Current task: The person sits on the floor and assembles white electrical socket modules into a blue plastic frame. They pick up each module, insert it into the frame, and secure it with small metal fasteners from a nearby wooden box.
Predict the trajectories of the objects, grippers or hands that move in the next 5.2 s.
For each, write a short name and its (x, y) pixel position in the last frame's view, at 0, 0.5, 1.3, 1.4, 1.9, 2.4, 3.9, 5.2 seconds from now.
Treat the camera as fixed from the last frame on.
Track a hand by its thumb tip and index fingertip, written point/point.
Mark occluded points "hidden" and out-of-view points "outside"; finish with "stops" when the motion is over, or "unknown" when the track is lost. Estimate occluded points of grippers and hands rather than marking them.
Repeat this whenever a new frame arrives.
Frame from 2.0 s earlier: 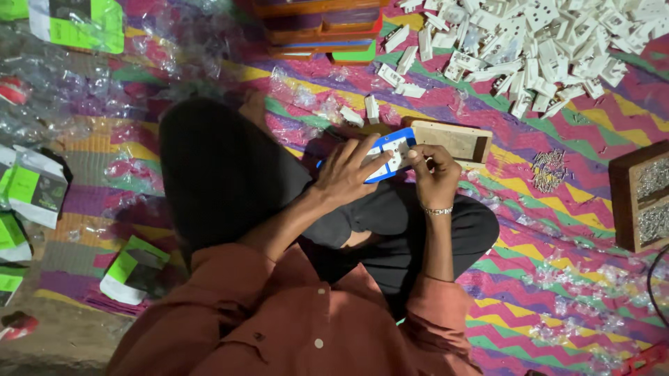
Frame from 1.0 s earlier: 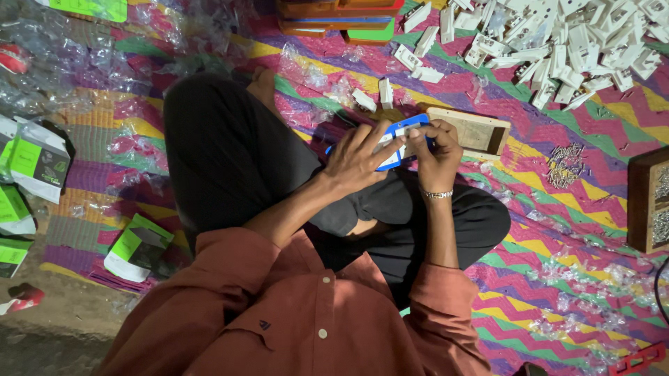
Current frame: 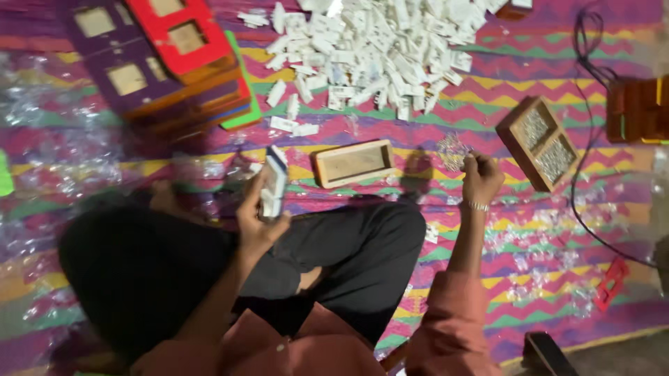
blue plastic frame with white socket modules: (273, 185) (261, 206) (290, 198) (292, 196) (297, 191) (299, 194) stops
left hand: (284, 213)/(265, 170) (254, 212)/(277, 196) (289, 191)/(306, 181) (293, 188)/(310, 180) (289, 175)/(314, 175) (289, 173)/(317, 182) stops
right hand: (469, 156)/(468, 155) (453, 152)/(456, 147) (453, 142)/(458, 142) (454, 133)/(458, 134) (332, 158)/(331, 151) (313, 169)/(313, 165) stops

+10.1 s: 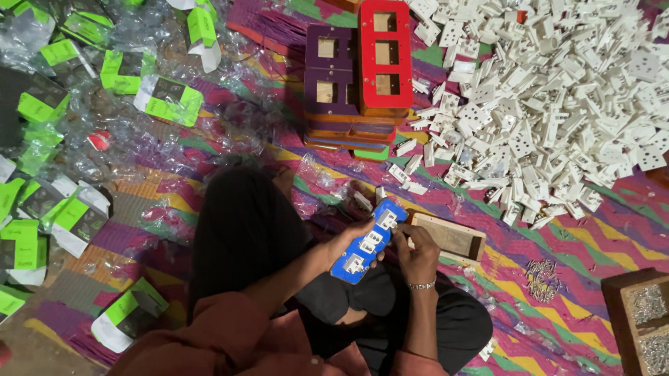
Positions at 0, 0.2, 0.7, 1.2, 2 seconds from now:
left hand: (371, 220)/(389, 234) (370, 218)/(388, 235) (359, 220)/(376, 239) (361, 219)/(378, 239) (373, 220)/(386, 228)

